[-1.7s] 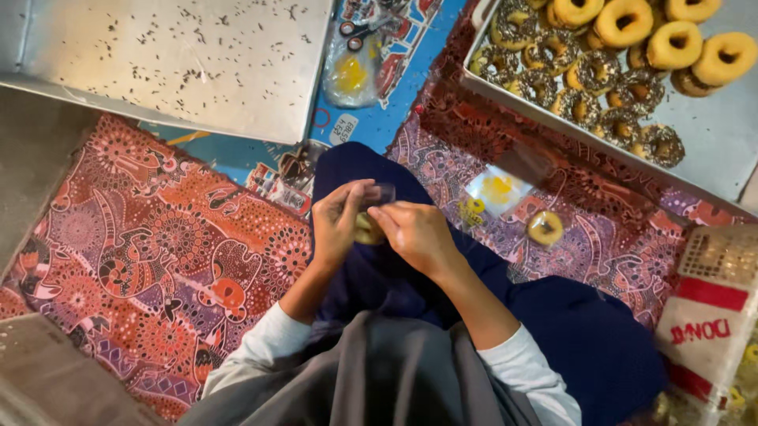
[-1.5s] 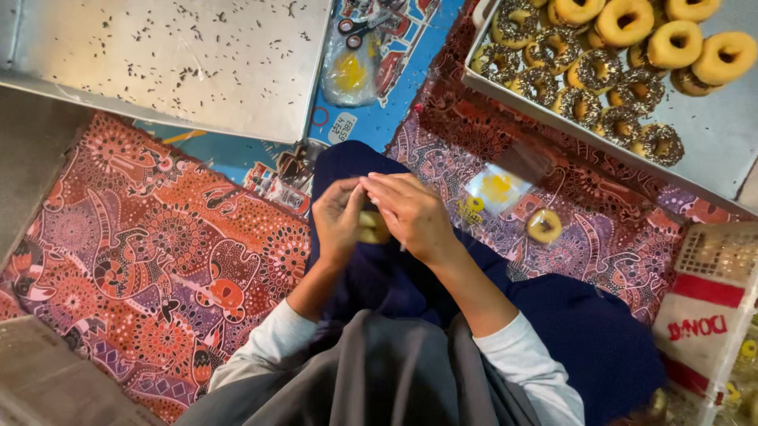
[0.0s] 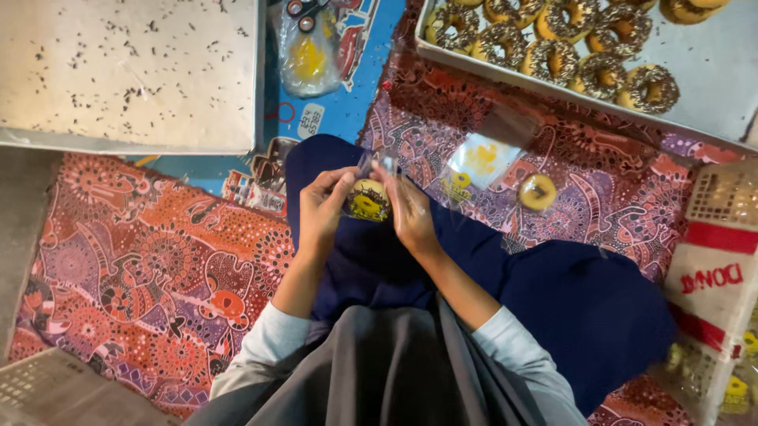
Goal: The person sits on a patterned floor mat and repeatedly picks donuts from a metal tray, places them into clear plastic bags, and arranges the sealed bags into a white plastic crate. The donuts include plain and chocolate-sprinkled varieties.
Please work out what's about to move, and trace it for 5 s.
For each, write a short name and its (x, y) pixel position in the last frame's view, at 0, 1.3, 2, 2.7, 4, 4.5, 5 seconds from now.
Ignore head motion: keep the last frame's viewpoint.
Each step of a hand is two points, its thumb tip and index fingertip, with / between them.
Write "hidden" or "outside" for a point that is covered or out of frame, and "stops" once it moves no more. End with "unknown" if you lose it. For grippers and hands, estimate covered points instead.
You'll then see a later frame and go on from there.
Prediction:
chocolate-sprinkled donut: (368, 201) (344, 201) (417, 191) (653, 239) hidden outside outside
clear plastic bag with yellow logo: (370, 194) (344, 199) (417, 191) (652, 237) hidden outside outside
clear plastic bag with yellow logo: hidden hidden hidden hidden hidden (491, 163) (523, 157)
left hand: (348, 178)/(355, 175) (314, 182)/(317, 189) (394, 198)/(389, 205) (548, 196)/(552, 177) (499, 184)/(490, 179) (487, 163)/(487, 163) (499, 139)/(500, 113)
right hand: (393, 186)/(381, 168) (364, 185)/(363, 182) (426, 188)/(424, 174) (638, 249)/(664, 233) unknown

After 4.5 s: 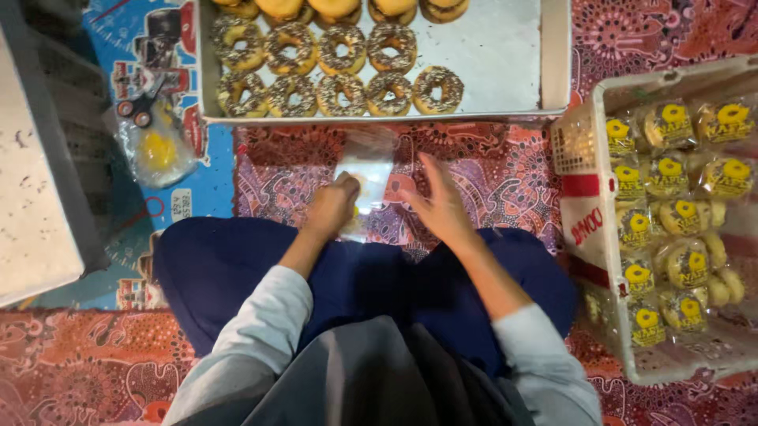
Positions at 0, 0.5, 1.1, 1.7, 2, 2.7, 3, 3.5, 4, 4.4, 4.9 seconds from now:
chocolate-sprinkled donut: (391, 49) (391, 49) (391, 49) (340, 136) (287, 187) (223, 277) (211, 302) (216, 291) (261, 296) (237, 244) (414, 192)
clear plastic bag with yellow logo: (361, 189) (352, 187) (287, 172) (262, 163) (264, 175) (230, 265) (219, 281) (213, 276) (264, 284) (241, 246) (414, 190)
left hand: (357, 190)/(359, 190) (334, 174)/(322, 153) (265, 149)/(259, 142) (218, 158)/(239, 141) (216, 169)/(237, 133) (206, 273)/(205, 267) (190, 279)/(197, 267) (178, 281)/(183, 270) (214, 273)/(237, 267) (212, 271)/(217, 283) (368, 166)/(365, 144)
right hand: (410, 193)/(424, 161) (354, 207)/(349, 187) (331, 176)/(332, 164) (325, 165)/(353, 106) (285, 210)/(288, 169) (235, 266)/(231, 249) (193, 296)/(193, 290) (251, 243)/(245, 221) (268, 265)/(249, 264) (271, 254)/(279, 260) (419, 179)/(417, 179)

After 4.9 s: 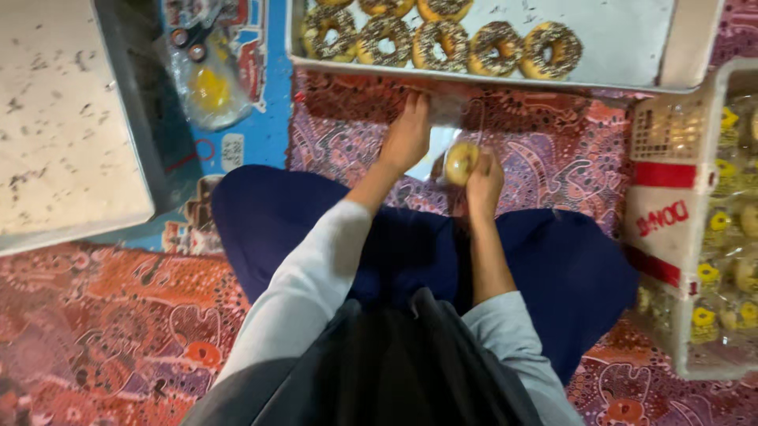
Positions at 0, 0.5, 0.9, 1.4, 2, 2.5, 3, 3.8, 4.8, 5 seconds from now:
chocolate-sprinkled donut: (462, 163) (465, 176) (468, 186) stops
clear plastic bag with yellow logo: (462, 161) (465, 175) (468, 186) stops
chocolate-sprinkled donut: hidden hidden hidden outside (378, 180) (325, 152) (290, 215) (256, 291) (265, 243) (309, 246)
clear plastic bag with yellow logo: hidden (430, 138) (417, 134) (336, 117) (316, 120) (326, 138) (300, 203) (267, 280) (274, 239) (314, 243)
left hand: (418, 129)/(419, 104) (427, 145)/(423, 119) (408, 150)/(402, 142) (329, 116)/(308, 78) (280, 99)/(300, 92) (360, 170)/(346, 134) (349, 267)/(336, 244) (253, 266)/(256, 254) (269, 260)/(264, 271) (276, 259)/(272, 266)
right hand: (473, 149)/(467, 149) (436, 141)/(436, 131) (408, 157)/(412, 132) outside (390, 193)/(415, 127) (353, 179)/(380, 130) (338, 216)/(334, 177) (274, 242)/(256, 222) (313, 239)/(314, 245) (339, 235)/(340, 243)

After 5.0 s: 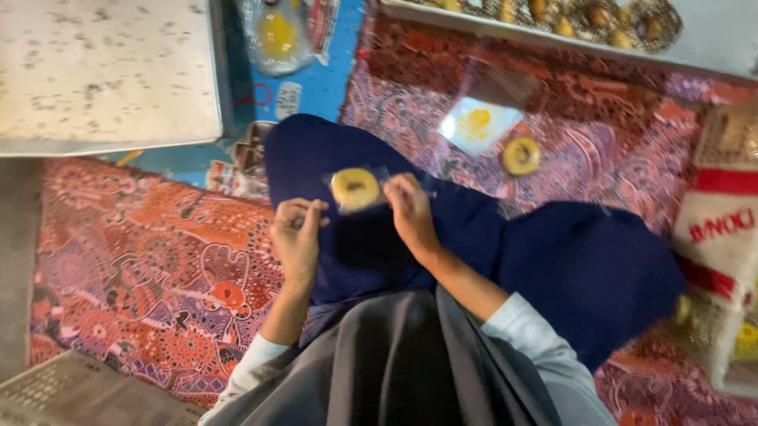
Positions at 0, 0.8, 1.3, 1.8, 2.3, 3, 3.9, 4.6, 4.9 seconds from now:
chocolate-sprinkled donut: (520, 155) (573, 171) (613, 183) hidden hidden hidden hidden hidden hidden
clear plastic bag with yellow logo: (520, 155) (573, 171) (613, 183) hidden hidden hidden hidden hidden hidden
chocolate-sprinkled donut: (354, 188) (490, 156) (612, 160) outside outside stops
clear plastic bag with yellow logo: (358, 188) (490, 153) (613, 158) outside outside stops
chocolate-sprinkled donut: outside outside outside outside outside outside (544, 50) (395, 128) (339, 210)
clear plastic bag with yellow logo: hidden hidden hidden (449, 122) (515, 120) (505, 108) (390, 77) (396, 121) (350, 200)
left hand: (319, 199)/(314, 207) (498, 157)/(480, 148) (597, 218)/(622, 170) (462, 98)/(459, 91) (544, 142)/(559, 131) (503, 128)/(489, 86) (349, 60)/(390, 54) (439, 198)/(411, 142) (333, 199)/(333, 192)
right hand: (383, 184)/(382, 194) (518, 148)/(523, 144) (621, 163)/(600, 152) outside (587, 149)/(605, 122) (507, 143)/(527, 100) (546, 81)/(571, 21) (424, 154)/(432, 108) (358, 205)/(359, 198)

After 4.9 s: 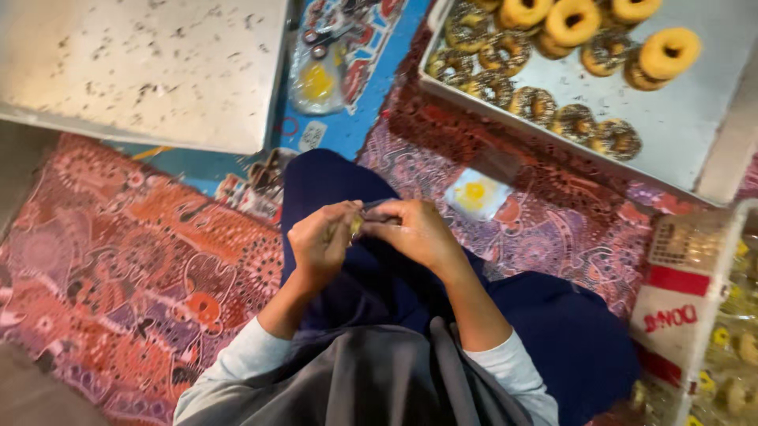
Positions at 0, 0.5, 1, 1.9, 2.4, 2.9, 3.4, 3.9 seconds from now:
chocolate-sprinkled donut: (356, 225) (337, 232) (351, 222) (354, 203) (489, 215) (506, 243) stops
clear plastic bag with yellow logo: (365, 219) (340, 218) (350, 211) (352, 200) (488, 215) (506, 243) stops
chocolate-sprinkled donut: (533, 106) (533, 106) (533, 106) (533, 106) (533, 106) (533, 106) (533, 106) (512, 117)
clear plastic bag with yellow logo: hidden hidden hidden hidden hidden (490, 173) (484, 159) (400, 140)
left hand: (354, 212)/(357, 205) (328, 198)/(334, 197) (338, 201)/(342, 192) (330, 203)/(329, 210) (462, 166)/(469, 159) (482, 172)/(489, 147) (473, 177)/(460, 141) (377, 114)/(399, 124)
right hand: (374, 224)/(375, 218) (345, 225)/(351, 224) (397, 192)/(393, 175) (379, 204)/(383, 207) (508, 203)/(509, 201) (495, 182)/(499, 171) (475, 190)/(484, 166) (535, 144)/(522, 91)

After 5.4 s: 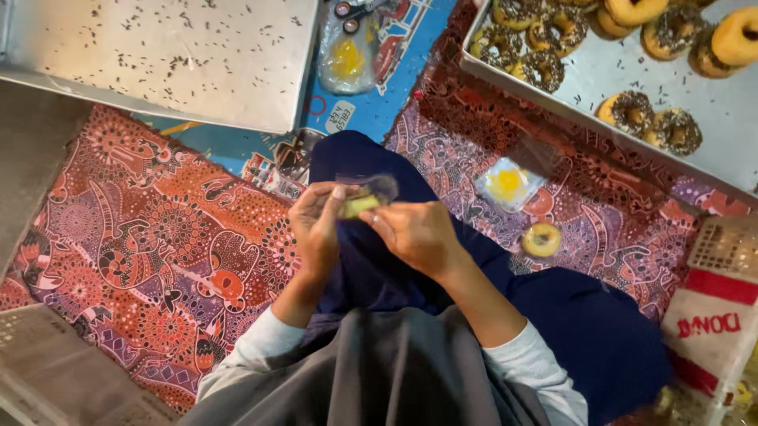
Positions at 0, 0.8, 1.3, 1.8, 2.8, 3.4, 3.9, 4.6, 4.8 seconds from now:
chocolate-sprinkled donut: (541, 239) (541, 239) (541, 239) (541, 239) (633, 269) hidden hidden hidden hidden
clear plastic bag with yellow logo: (541, 239) (541, 239) (541, 239) (541, 239) (633, 269) hidden hidden hidden hidden
chocolate-sprinkled donut: (359, 205) (371, 202) (356, 185) (469, 208) (667, 271) outside outside stops
clear plastic bag with yellow logo: (365, 196) (374, 187) (358, 183) (471, 208) (671, 272) outside outside stops
clear plastic bag with yellow logo: hidden hidden hidden hidden hidden (489, 174) (576, 205) (551, 155) (515, 166)
left hand: (340, 191)/(347, 191) (350, 183)/(347, 173) (335, 201)/(338, 208) (446, 210)/(445, 206) (598, 293)/(613, 286) (496, 163)/(496, 157) (577, 211)/(599, 199) (544, 181)/(538, 149) (498, 122)/(494, 112)
right hand: (367, 213)/(375, 209) (385, 210)/(383, 187) (395, 191)/(391, 194) (480, 209)/(478, 204) (667, 269)/(656, 252) outside (583, 212)/(593, 193) (532, 192)/(555, 162) (548, 179)/(552, 163)

